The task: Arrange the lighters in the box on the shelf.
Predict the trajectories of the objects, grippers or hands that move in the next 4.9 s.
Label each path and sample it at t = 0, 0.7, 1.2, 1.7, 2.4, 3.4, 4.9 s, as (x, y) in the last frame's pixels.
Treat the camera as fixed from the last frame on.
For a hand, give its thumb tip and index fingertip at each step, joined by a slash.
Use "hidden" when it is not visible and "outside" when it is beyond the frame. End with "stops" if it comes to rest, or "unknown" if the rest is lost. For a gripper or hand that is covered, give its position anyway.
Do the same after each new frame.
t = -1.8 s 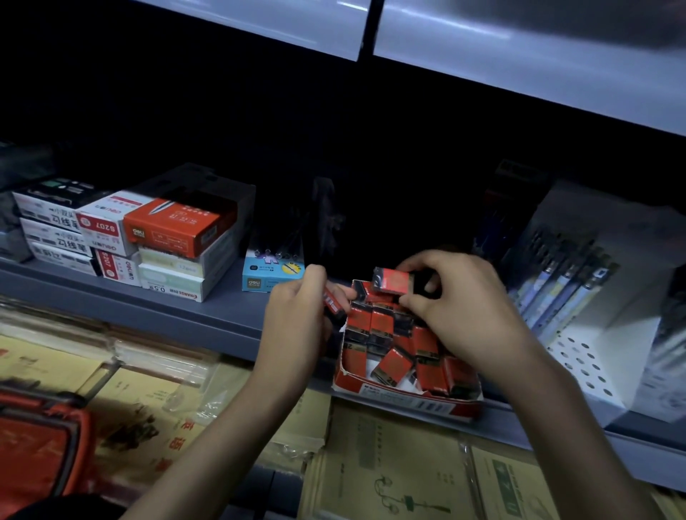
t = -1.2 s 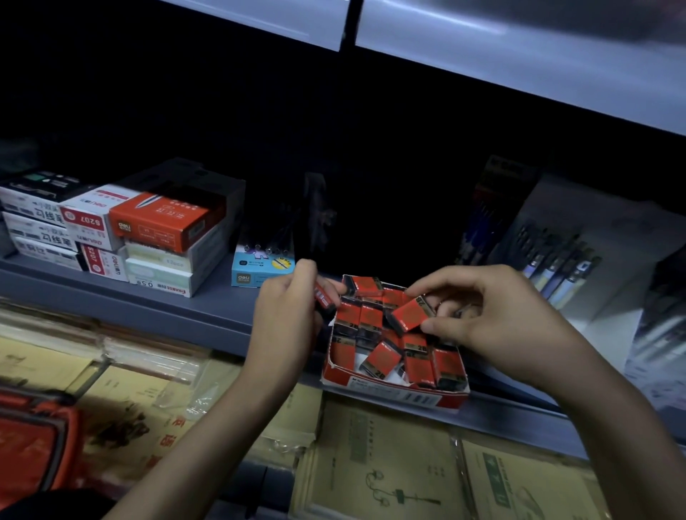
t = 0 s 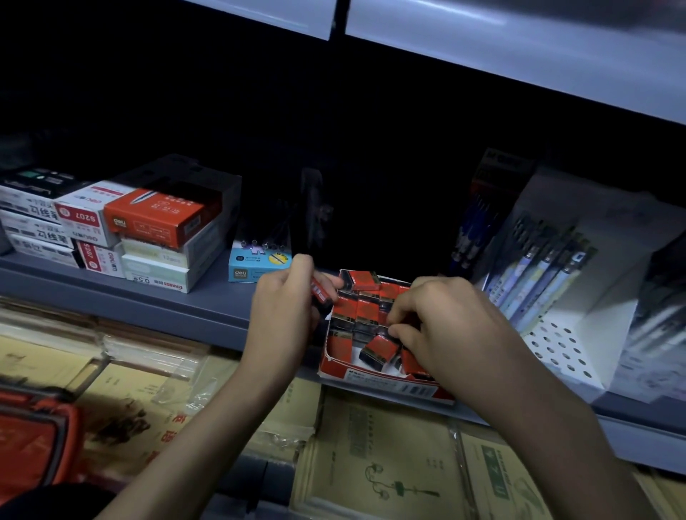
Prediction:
red and black lighter: (379, 351) (371, 349) (388, 313) (391, 321) (410, 310) (391, 318) (390, 319)
right hand: (389, 318)/(389, 324) (372, 359)/(363, 331) (391, 318)/(391, 308) (383, 344)/(390, 314) (410, 302)/(404, 296) (390, 304)/(388, 302) (417, 345)/(414, 324)

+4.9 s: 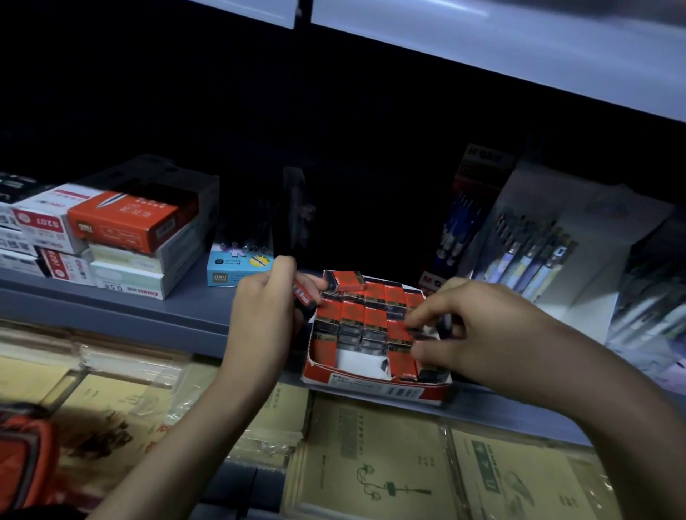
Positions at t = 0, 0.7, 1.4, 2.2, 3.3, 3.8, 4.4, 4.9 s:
red and black lighter: (400, 335) (396, 326) (406, 314) (398, 323) stops
red and black lighter: (431, 371) (431, 371) (431, 371) (431, 371) (432, 330) (425, 319) (432, 329) (421, 329)
right hand: (402, 346)/(399, 324) (400, 320)/(411, 308) (410, 302)/(390, 293) (393, 324)/(397, 315) (429, 323)/(452, 350) (439, 305)/(439, 316) (443, 317)/(435, 312) (417, 331)/(428, 325)

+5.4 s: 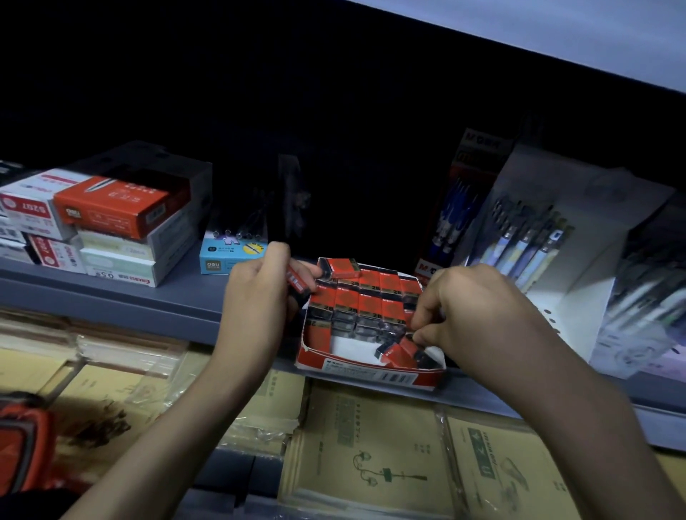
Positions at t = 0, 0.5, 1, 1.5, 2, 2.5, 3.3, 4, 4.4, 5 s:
red and black lighter: (418, 353) (407, 347) (424, 319) (423, 310) (430, 283) hidden hidden (429, 300) (422, 309) (419, 312)
right hand: (417, 331)/(418, 336) (373, 358)/(432, 355) (439, 313)/(454, 331) (428, 299)/(436, 312) (452, 287)/(425, 308) (417, 335)/(415, 305) (438, 303)/(402, 295) (444, 294)/(427, 280) (427, 283)/(417, 279) (419, 316)/(405, 284)

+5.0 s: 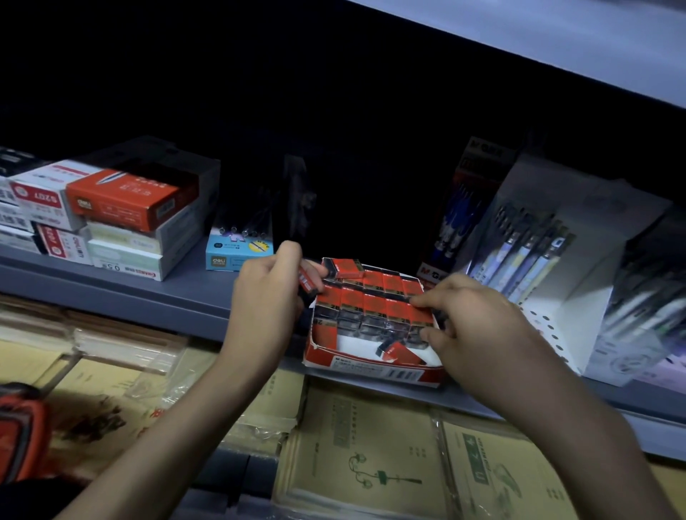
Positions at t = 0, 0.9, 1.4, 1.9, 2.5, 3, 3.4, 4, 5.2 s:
red and black lighter: (343, 268) (351, 263) (356, 289) (381, 324) (381, 321) (381, 319) (381, 318) (376, 293) (339, 276)
red and black lighter: (307, 284) (304, 285) (303, 280) (304, 281) (306, 284) (308, 284) (308, 284) (307, 280) (301, 271)
left hand: (295, 250)/(319, 291) (291, 247)/(325, 288) (289, 248)/(316, 286) (291, 248)/(323, 284) (294, 251)/(324, 292) (294, 253)/(325, 291) (295, 253)/(324, 289) (293, 248)/(323, 287) (284, 225)/(326, 282)
right hand: (421, 317)/(408, 286) (351, 267)/(360, 254) (363, 290)/(359, 279) (345, 336)/(315, 331) (328, 348)/(328, 326) (331, 330)/(367, 358) (359, 322)/(333, 324) (368, 303)/(355, 286) (329, 288)/(335, 271)

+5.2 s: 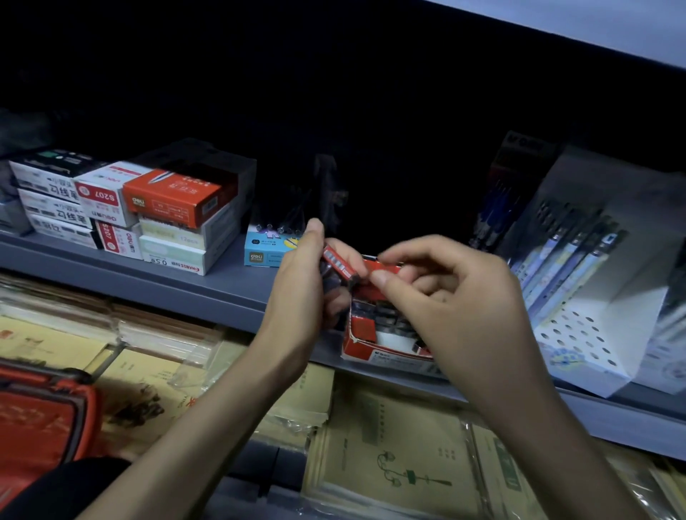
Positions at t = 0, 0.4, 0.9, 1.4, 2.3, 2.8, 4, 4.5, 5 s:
red and black lighter: (435, 349) (435, 349) (435, 349) (433, 344) (428, 334) (418, 297) (405, 332) (397, 335) (389, 338)
red and black lighter: (381, 270) (390, 240) (380, 303) (364, 319) stops
red and black lighter: (339, 266) (327, 274) hidden hidden hidden hidden hidden hidden (318, 255)
left hand: (323, 221)/(364, 277) (310, 207)/(368, 261) (321, 238)/(347, 270) (330, 239)/(353, 278) (324, 240)/(349, 281) (319, 230)/(339, 276) (323, 233)/(347, 282) (334, 239)/(357, 289) (311, 232)/(334, 227)
right hand: (369, 282)/(376, 266) (411, 241)/(395, 237) (390, 292)/(397, 282) (364, 312)/(370, 305) (407, 333)/(454, 355) (426, 310)/(419, 281) (411, 332)/(414, 316) (390, 356)/(391, 344) (400, 275)/(394, 276)

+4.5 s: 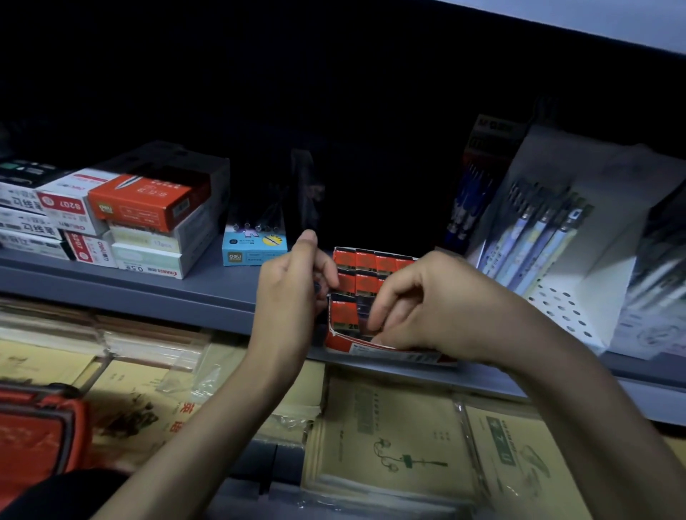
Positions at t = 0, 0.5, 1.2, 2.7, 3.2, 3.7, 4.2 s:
red and black lighter: hidden (292, 251) (359, 239) (367, 317) stops
red and black lighter: hidden hidden (290, 250) hidden hidden (322, 257) (379, 268)
left hand: (310, 234)/(335, 282) (284, 228)/(307, 222) (293, 253)/(334, 207) (310, 280)/(337, 254) (311, 272)/(336, 253) (322, 234)/(350, 197) (304, 228)/(337, 208)
right hand: (372, 345)/(371, 333) (374, 265)/(366, 266) (371, 262)/(372, 220) (367, 336)/(373, 313) (372, 337)/(375, 330) (391, 252)/(380, 247) (399, 267)/(395, 243)

